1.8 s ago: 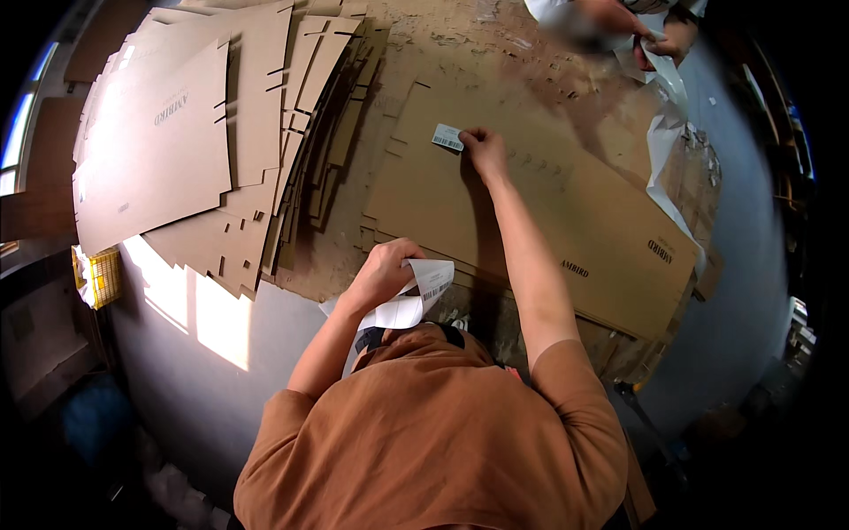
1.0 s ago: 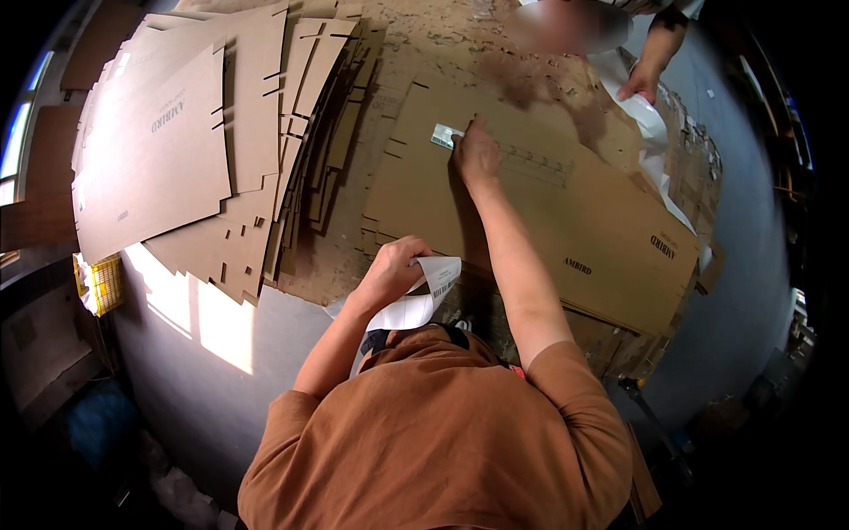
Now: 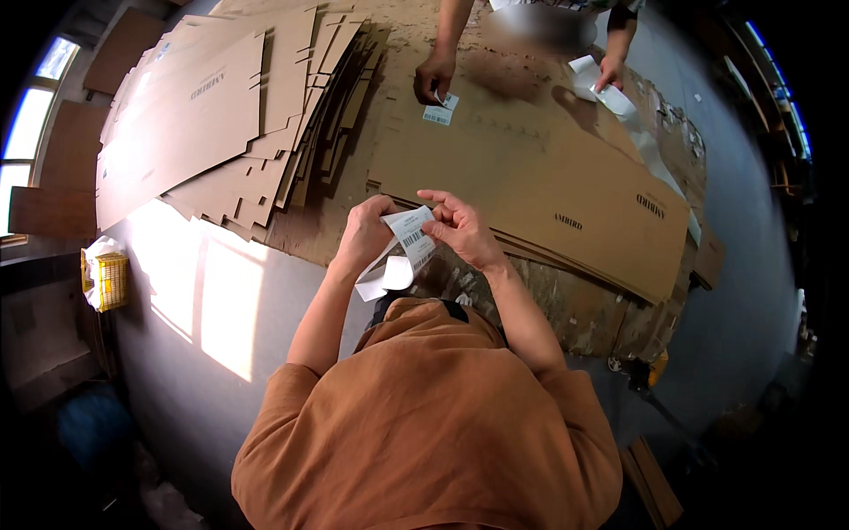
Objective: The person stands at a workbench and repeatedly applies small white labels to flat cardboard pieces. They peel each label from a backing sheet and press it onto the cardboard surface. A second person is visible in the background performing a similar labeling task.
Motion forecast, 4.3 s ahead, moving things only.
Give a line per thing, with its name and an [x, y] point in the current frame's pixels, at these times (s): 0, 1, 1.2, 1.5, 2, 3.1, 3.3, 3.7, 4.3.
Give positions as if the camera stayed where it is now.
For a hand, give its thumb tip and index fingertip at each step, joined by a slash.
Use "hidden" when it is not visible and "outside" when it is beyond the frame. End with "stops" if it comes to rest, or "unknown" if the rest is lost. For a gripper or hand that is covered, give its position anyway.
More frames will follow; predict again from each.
white label backing strip: [402, 254] [441, 273] [451, 276] [457, 277] [459, 278] [448, 284] [439, 278] [422, 260] [418, 241]
small white barcode label: [413, 225] [642, 252] [658, 283] [647, 276] [647, 270] [648, 262] [624, 242] [513, 148] [442, 110]
left hand: [403, 218]/[397, 214] [447, 244]/[453, 238] [460, 248]/[467, 241] [466, 252]/[476, 244] [467, 255]/[472, 246] [461, 266]/[461, 256] [452, 259]/[453, 250] [428, 237]/[430, 230] [421, 216]/[423, 212]
right hand: [426, 226]/[421, 197] [608, 268]/[623, 259] [634, 291]/[641, 285] [632, 288]/[633, 282] [634, 284]/[638, 276] [638, 277]/[640, 272] [621, 257]/[621, 251] [523, 158]/[520, 155] [456, 115]/[458, 118]

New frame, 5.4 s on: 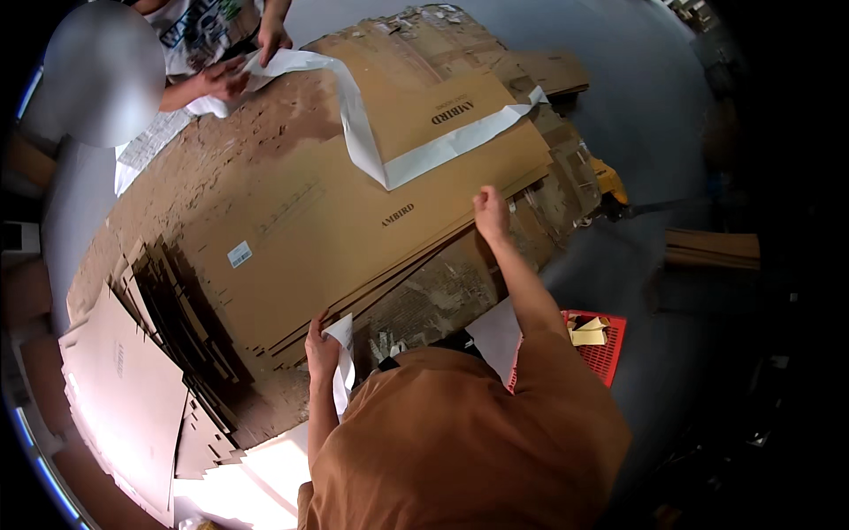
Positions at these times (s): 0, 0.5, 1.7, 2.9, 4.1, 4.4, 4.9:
white label backing strip: [342, 358] [358, 341] [350, 332] [257, 435] [290, 357] [293, 336] [313, 320]
small white barcode label: [239, 254] [239, 254] [228, 257] [82, 414] [92, 419] stops
small white barcode label: hidden hidden hidden hidden [234, 351] [227, 330] [232, 264]
flat AMBIRD cardboard sheet: [371, 219] [391, 192] [353, 192] [130, 364] [134, 373] stops
left hand: [328, 333]/[322, 311] [339, 310]/[317, 285] [329, 290]/[316, 275] [223, 447]/[211, 441] [274, 324]/[269, 320] [275, 314]/[275, 312] [286, 315]/[287, 313]
right hand: [475, 197]/[481, 191] [523, 151]/[538, 146] [569, 127]/[567, 128] [211, 305]/[212, 285] [279, 317]/[271, 307] [273, 292]/[273, 288] [264, 241]/[268, 240]

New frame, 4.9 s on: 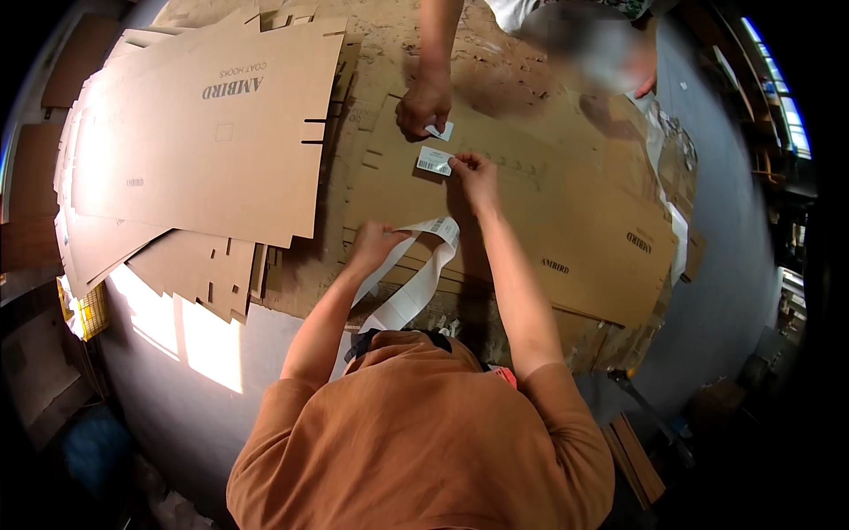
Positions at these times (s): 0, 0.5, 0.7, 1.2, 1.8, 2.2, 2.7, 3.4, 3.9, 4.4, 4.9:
white label backing strip: [427, 262] [426, 264] [426, 264] [426, 264] [419, 281] [429, 330] [430, 362] [430, 362] [427, 340] [429, 333] [430, 330]
small white barcode label: [434, 160] [432, 153] [430, 146] [426, 143] [451, 162] stops
small white barcode label: hidden hidden hidden hidden hidden [442, 295] [435, 332] [437, 337] [448, 340] [476, 324] [481, 323]
left hand: [408, 236]/[407, 232] [406, 232]/[400, 234] [406, 233]/[400, 234] [407, 232]/[400, 232] [405, 254]/[408, 246] [430, 287]/[434, 269] [428, 326]/[434, 315] [424, 334]/[427, 323] [420, 325]/[421, 313] [424, 320]/[427, 310] [425, 320]/[430, 309]
right hand: [452, 159]/[454, 159] [449, 154]/[449, 155] [448, 148]/[447, 150] [441, 144]/[449, 146] [477, 233]/[476, 229] [469, 307]/[468, 276] [456, 337]/[454, 313] [467, 343]/[469, 339] [478, 338]/[481, 336] [499, 330]/[500, 328] [505, 327]/[505, 325]

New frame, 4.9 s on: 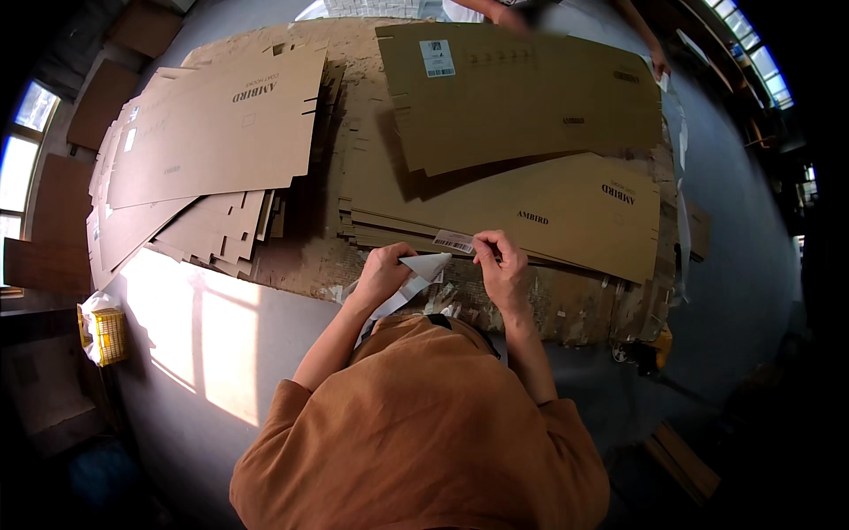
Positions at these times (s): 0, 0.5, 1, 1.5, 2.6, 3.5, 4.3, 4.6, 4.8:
white label backing strip: [417, 276] [420, 271] [427, 268] [433, 268] [411, 241] [377, 250] [390, 240] stops
small white barcode label: [454, 241] [456, 235] [459, 232] [460, 230] [521, 147] [475, 237] [403, 136] stops
flat AMBIRD cardboard sheet: hidden hidden hidden [495, 156] [486, 124] [501, 177] [483, 183] stops
left hand: [411, 265]/[415, 255] [413, 261]/[418, 253] [417, 262]/[425, 251] [426, 262]/[431, 252] [410, 201]/[411, 184] [362, 202]/[363, 197] [360, 216]/[347, 200] stops
right hand: [478, 242]/[478, 242] [479, 237]/[480, 237] [483, 234]/[483, 233] [482, 232]/[483, 231] [527, 162]/[524, 160] [494, 232]/[488, 231] [416, 135]/[418, 137] stops

